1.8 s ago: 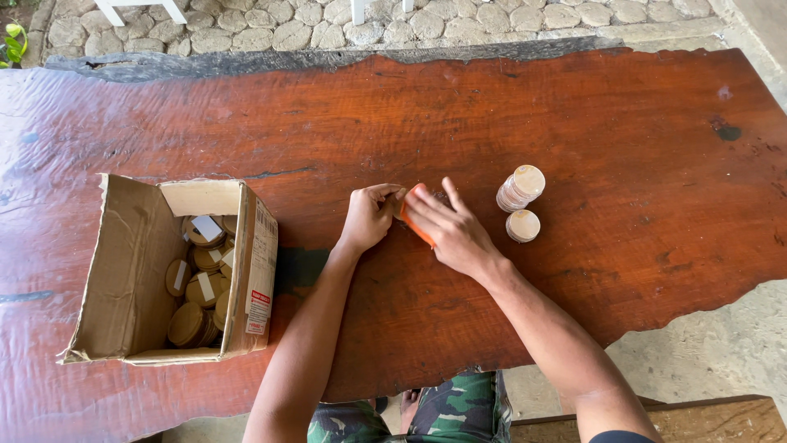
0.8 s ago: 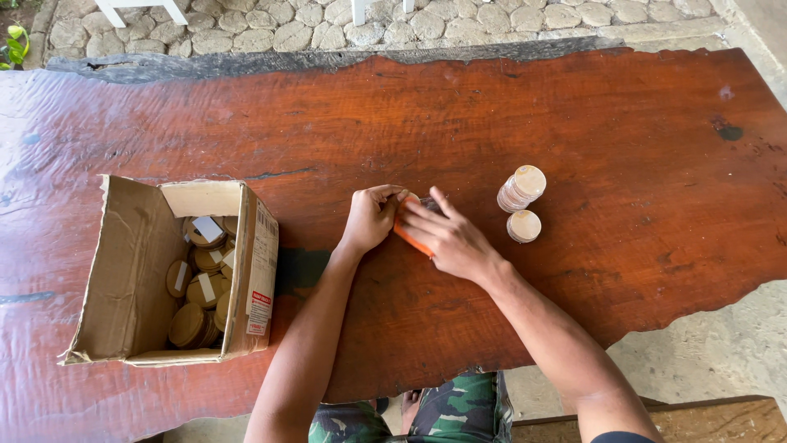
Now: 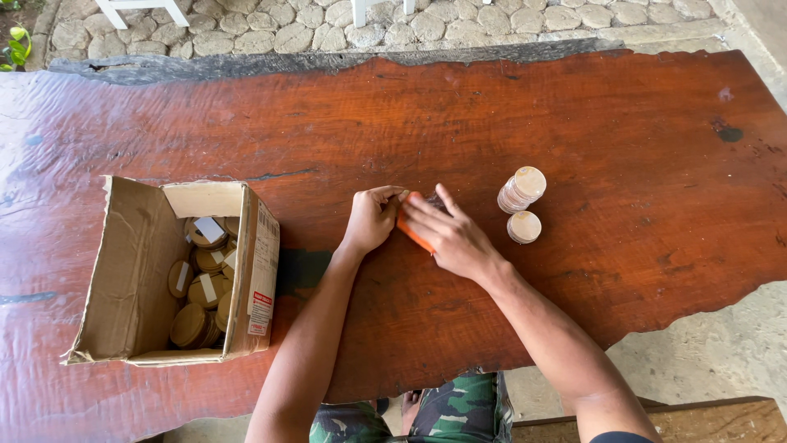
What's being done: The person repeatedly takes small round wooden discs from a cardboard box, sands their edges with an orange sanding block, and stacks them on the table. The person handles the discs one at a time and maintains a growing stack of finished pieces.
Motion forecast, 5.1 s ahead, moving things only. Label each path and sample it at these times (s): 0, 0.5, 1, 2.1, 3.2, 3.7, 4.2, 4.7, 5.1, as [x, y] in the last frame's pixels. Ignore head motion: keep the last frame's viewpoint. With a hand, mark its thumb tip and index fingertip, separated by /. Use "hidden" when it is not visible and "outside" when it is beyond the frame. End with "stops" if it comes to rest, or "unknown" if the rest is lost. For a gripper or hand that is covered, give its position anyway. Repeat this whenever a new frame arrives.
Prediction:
orange sandpaper: [414, 224] [423, 212] [412, 237] [413, 225] [423, 212] [414, 229] [424, 211] [422, 216] [412, 228]
right hand: [428, 230]/[407, 224] [435, 224]/[412, 206] [424, 238]/[399, 232] [429, 231]/[406, 222] [438, 224]/[413, 204] [433, 236]/[404, 223] [443, 225]/[416, 202] [440, 229]/[413, 209] [430, 235]/[400, 222]

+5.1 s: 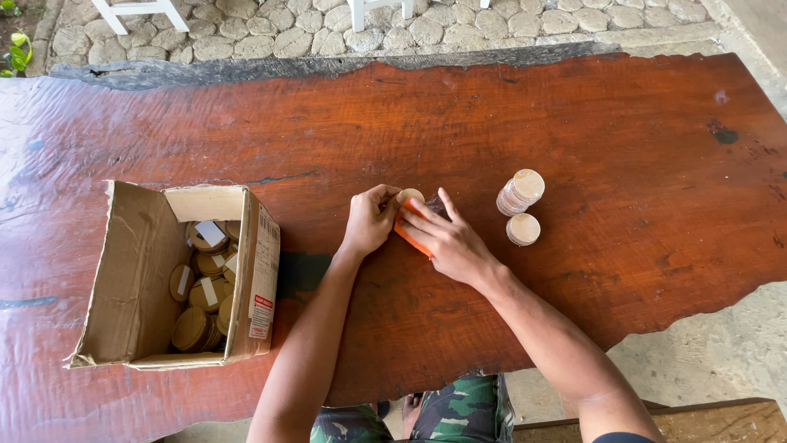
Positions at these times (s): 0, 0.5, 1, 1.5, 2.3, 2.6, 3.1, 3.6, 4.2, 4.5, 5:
orange sandpaper: [412, 231] [423, 214] [411, 237] [418, 220] [412, 232] [417, 221] [420, 215] [413, 228] [414, 225] [417, 219] [413, 228]
right hand: [430, 237]/[400, 225] [440, 227]/[414, 207] [427, 239]/[399, 231] [434, 230]/[408, 213] [429, 237]/[403, 228] [434, 234]/[409, 216] [439, 228]/[413, 206] [430, 236]/[404, 222] [430, 234]/[408, 221] [435, 231]/[408, 211] [431, 236]/[405, 222]

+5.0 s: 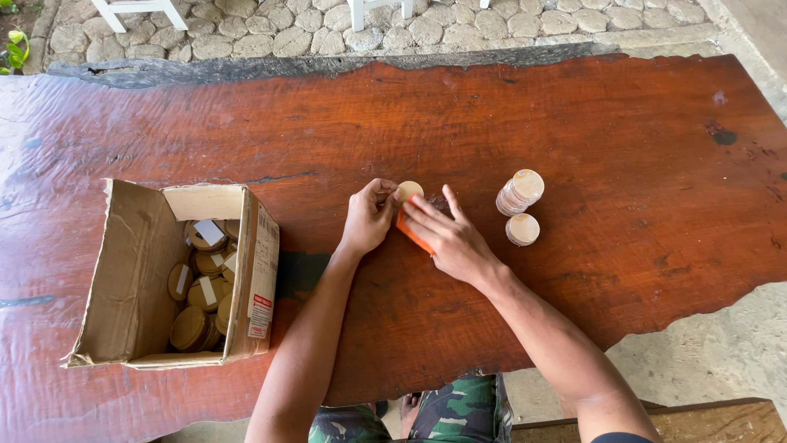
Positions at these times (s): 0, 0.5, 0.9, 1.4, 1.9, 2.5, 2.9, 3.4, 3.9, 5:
orange sandpaper: [413, 228] [417, 223] [436, 204] [421, 233] [424, 237] [424, 237] [424, 237] [424, 237] [422, 235] [422, 217]
round wooden disc: [409, 194] [407, 193] [396, 183] [404, 189] [419, 213] [463, 231] [530, 231] [522, 229] stops
left hand: [398, 189]/[401, 189] [396, 189]/[399, 188] [384, 182]/[387, 182] [390, 185]/[392, 186] [415, 206]/[417, 205] [395, 180]/[401, 183] [396, 184]/[399, 189] [395, 184]/[397, 189] [391, 184]/[393, 186] [236, 296]/[241, 280]
right hand: [431, 236]/[405, 222] [435, 234]/[407, 213] [445, 220]/[431, 192] [418, 300]/[410, 226] [410, 237]/[425, 189] [451, 248]/[465, 218] [520, 244]/[547, 226] [507, 239]/[534, 222] [422, 281]/[426, 233] [409, 220]/[412, 216]

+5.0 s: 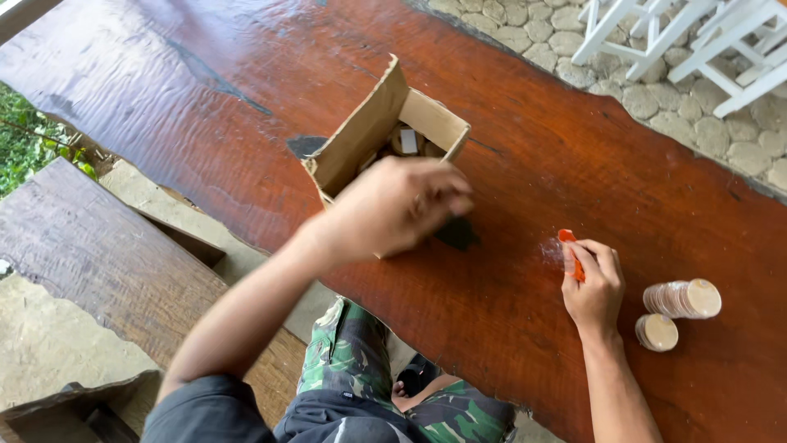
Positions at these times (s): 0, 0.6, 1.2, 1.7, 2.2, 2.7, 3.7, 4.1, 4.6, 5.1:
orange sandpaper: [573, 253] [581, 254] [581, 255] [580, 255] [582, 251] [599, 254] [603, 252] [600, 252] [592, 256] [592, 256]
round wooden disc: hidden hidden [414, 168] [411, 164] [507, 196] [557, 240] [562, 218] [566, 233] stops
left hand: [464, 201]/[471, 192] [409, 172]/[422, 161] [403, 171]/[405, 169] [402, 166]/[407, 159] [500, 194]/[503, 171] [557, 232]/[550, 225] [561, 221]/[574, 202] [565, 243]/[567, 208] [559, 235]/[563, 222] [560, 235]/[564, 225]
right hand: [568, 247]/[572, 246] [573, 243]/[575, 244] [574, 244]/[576, 245] [574, 244]/[576, 245] [581, 243]/[582, 242] [604, 247]/[604, 237] [607, 249]/[607, 240] [605, 248]/[607, 242] [597, 249]/[596, 233] [593, 251]/[597, 234]

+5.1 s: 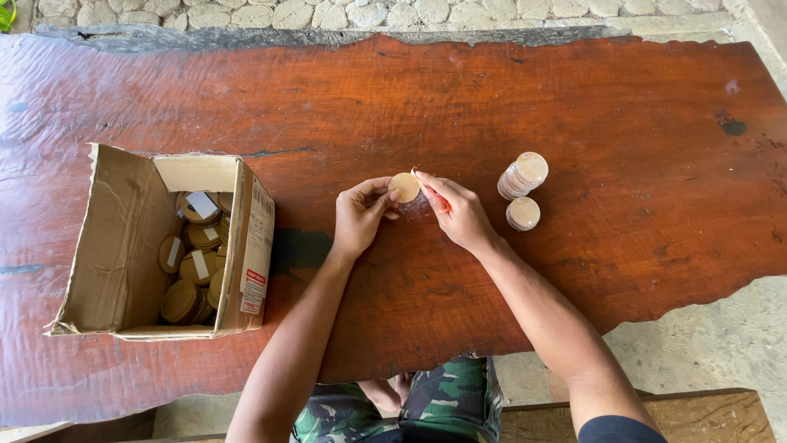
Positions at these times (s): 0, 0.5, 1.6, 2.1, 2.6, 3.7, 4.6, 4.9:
orange sandpaper: [432, 192] [432, 193] [425, 195] [423, 193] [411, 202] [406, 209] [415, 200] [419, 197]
right hand: [424, 191]/[416, 176] [423, 194]/[419, 176] [425, 202]/[410, 184] [435, 205]/[409, 186] [425, 212]/[397, 199] [424, 216]/[397, 202] [430, 213]/[403, 194] [433, 209]/[407, 189]

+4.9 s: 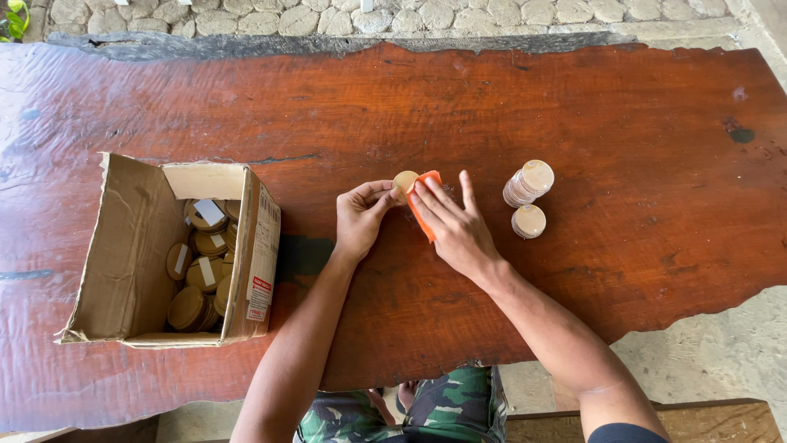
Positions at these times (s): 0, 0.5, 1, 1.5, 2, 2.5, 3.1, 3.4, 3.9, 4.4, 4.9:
orange sandpaper: [424, 204] [409, 223] [429, 202] [415, 217] [421, 207] [425, 208] [421, 208] [418, 210] [422, 209] [411, 223] [427, 204]
right hand: [438, 216]/[412, 197] [426, 227]/[397, 219] [441, 214]/[417, 191] [429, 227]/[402, 214] [433, 221]/[408, 201] [436, 222]/[412, 201] [434, 223]/[410, 200] [428, 224]/[406, 205] [434, 224]/[409, 200] [423, 230]/[400, 218] [441, 221]/[417, 196]

